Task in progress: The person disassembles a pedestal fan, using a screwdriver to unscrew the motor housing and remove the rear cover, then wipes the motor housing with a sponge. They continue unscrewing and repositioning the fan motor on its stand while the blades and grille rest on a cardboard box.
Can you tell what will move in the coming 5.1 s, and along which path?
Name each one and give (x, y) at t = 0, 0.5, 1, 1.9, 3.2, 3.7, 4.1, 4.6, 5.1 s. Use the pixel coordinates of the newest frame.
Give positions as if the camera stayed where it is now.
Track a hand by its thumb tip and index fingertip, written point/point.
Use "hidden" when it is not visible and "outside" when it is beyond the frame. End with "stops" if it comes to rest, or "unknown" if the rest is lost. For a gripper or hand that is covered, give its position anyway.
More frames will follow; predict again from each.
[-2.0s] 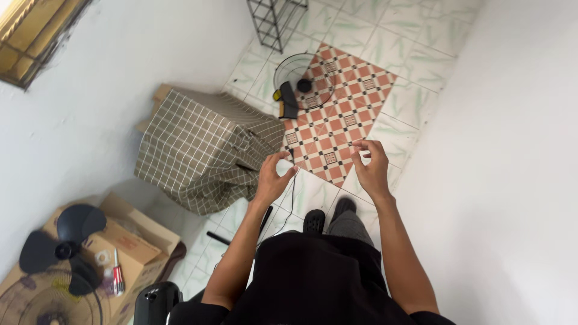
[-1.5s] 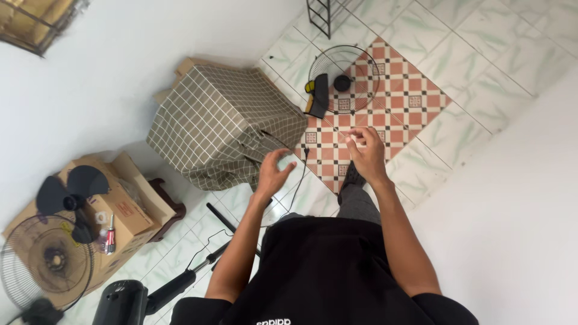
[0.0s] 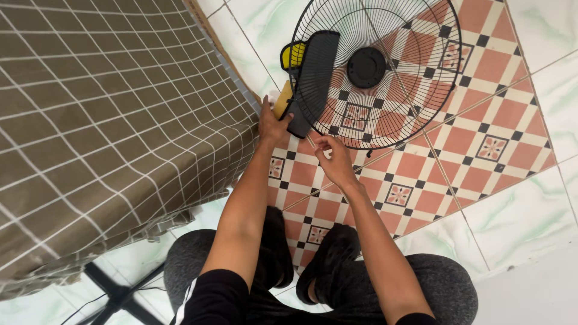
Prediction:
yellow sponge: (283, 99) (262, 165) outside outside outside outside outside outside outside
gray cleaning cloth: (312, 81) (282, 165) outside outside stops
left hand: (302, 103)/(264, 75) (285, 174)/(285, 173) outside outside outside outside outside outside outside
right hand: (306, 139)/(307, 129) (282, 185)/(294, 169) outside outside unknown

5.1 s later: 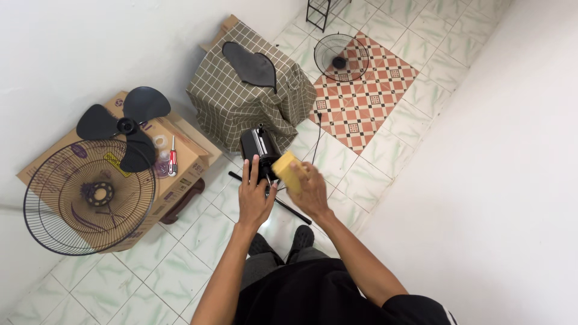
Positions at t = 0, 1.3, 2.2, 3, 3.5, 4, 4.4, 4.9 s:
yellow sponge: (290, 172) (295, 180) (297, 185) (310, 190) (309, 177) (306, 185) (300, 206) (293, 183)
left hand: (274, 183)/(268, 182) (258, 177)/(260, 154) (261, 174)/(266, 155) (259, 174)/(263, 155) (258, 174)/(262, 156) (262, 175)/(265, 157) (258, 176)/(262, 159) (257, 176)/(260, 157)
right hand: (289, 182)/(297, 159) (287, 182)/(315, 172) (286, 186)/(308, 178) (308, 204)/(304, 182) (308, 191)/(308, 170) (304, 199)/(305, 175) (300, 219)/(296, 195) (289, 199)/(292, 175)

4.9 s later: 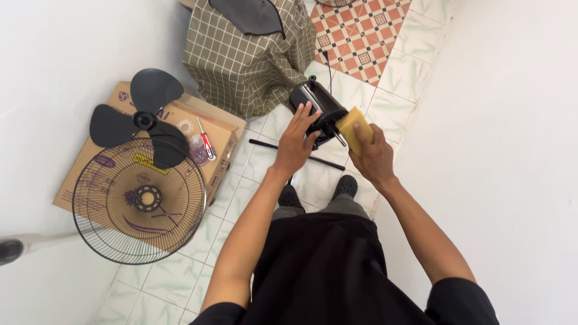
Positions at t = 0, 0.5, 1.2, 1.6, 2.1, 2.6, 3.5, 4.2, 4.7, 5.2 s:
yellow sponge: (354, 130) (351, 125) (353, 133) (323, 161) (327, 160) (322, 165) (319, 178) (324, 169) (350, 143) (358, 146)
black fan motor on stand: (318, 107) (315, 106) (319, 109) (319, 111) (321, 115) (320, 117) (312, 122) stops
left hand: (317, 133)/(319, 111) (314, 135)/(317, 112) (322, 132)/(326, 114) (317, 130)/(324, 116) (314, 127)/(326, 119) (313, 135)/(323, 125) (305, 142)/(316, 130) (309, 153)/(313, 128) stops
right hand: (351, 148)/(355, 122) (350, 144)/(352, 121) (354, 147)/(349, 122) (324, 176)/(327, 147) (316, 174)/(342, 158) (308, 172)/(339, 171) (313, 177)/(335, 180) (319, 173)/(340, 175) (346, 162)/(351, 133) (355, 159)/(365, 133)

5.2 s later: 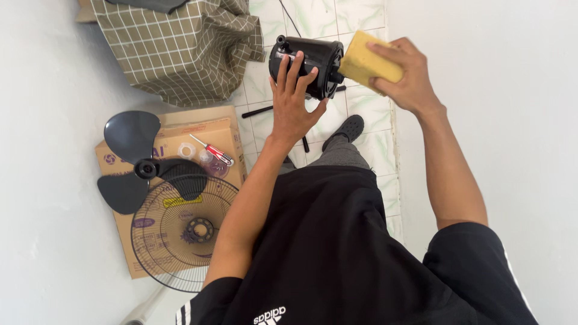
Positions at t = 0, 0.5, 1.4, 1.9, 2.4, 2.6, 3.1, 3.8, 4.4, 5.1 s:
yellow sponge: (370, 62) (370, 76) (372, 87) (389, 82) (371, 83) (361, 89) (348, 96) (360, 120) (344, 106) (350, 102)
right hand: (374, 78)/(372, 43) (367, 96)/(375, 66) (380, 93)/(375, 89) (401, 89)/(381, 84) (384, 89)/(368, 83) (359, 95)/(373, 85) (346, 103)/(362, 95) (354, 126)/(375, 105) (340, 125)/(341, 97) (350, 117)/(359, 89)

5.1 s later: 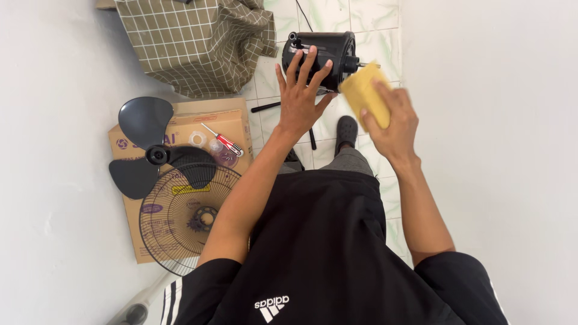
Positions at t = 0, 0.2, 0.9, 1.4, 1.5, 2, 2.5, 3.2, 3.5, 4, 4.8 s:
yellow sponge: (366, 95) (357, 79) (359, 19) (357, 66) (360, 68) (351, 116) (292, 139) (233, 151) (226, 165) (216, 181) (218, 180)
wire fan grille with open hub: (202, 218) (202, 218) (202, 218) (202, 218) (202, 218) (202, 218) (202, 218) (203, 215) (217, 229) (219, 249) (204, 234)
left hand: (334, 96)/(331, 64) (333, 96)/(328, 64) (335, 83)/(320, 55) (333, 81)/(321, 53) (333, 82)/(319, 54) (335, 85)/(318, 55) (278, 188)/(253, 195) (248, 238)/(245, 238) (263, 254)/(259, 254) (271, 268)/(266, 269) (250, 256)/(250, 255)
right hand: (365, 111)/(376, 82) (353, 99)/(366, 68) (361, 33)/outside (347, 68)/(365, 38) (350, 78)/(365, 47) (347, 122)/(338, 100) (291, 147)/(279, 126) (228, 163)/(226, 139) (220, 177)/(217, 152) (223, 191)/(194, 174) (216, 157)/(208, 136)

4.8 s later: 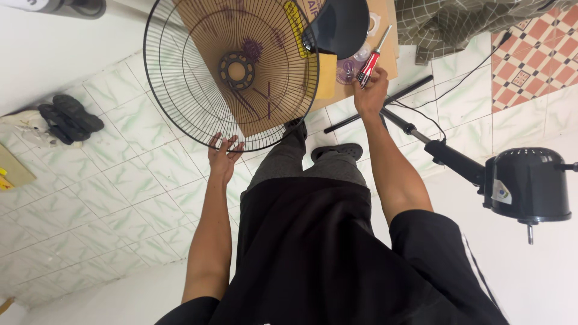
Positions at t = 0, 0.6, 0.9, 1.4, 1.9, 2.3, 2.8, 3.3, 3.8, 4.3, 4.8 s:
red and white screwdriver: (373, 60) (372, 65) (363, 65) (374, 63) (393, 123) (468, 182) (533, 257) (543, 275) (533, 275) (499, 261) (472, 239)
left hand: (226, 134)/(220, 129) (225, 132)/(226, 134) (222, 134)/(220, 135) (213, 143)/(195, 142) (378, 128)/(382, 117) (464, 185)/(463, 182) outside outside outside outside/(573, 262) (555, 236)/(543, 238)
right hand: (351, 68)/(379, 53) (355, 63)/(359, 68) (351, 59)/(355, 64) (363, 59)/(362, 68) (383, 128)/(376, 129) (464, 196)/(454, 189) (539, 288)/(531, 272) (552, 306)/(543, 290) (547, 302)/(538, 287) (512, 280)/(516, 272) (484, 256)/(480, 246)

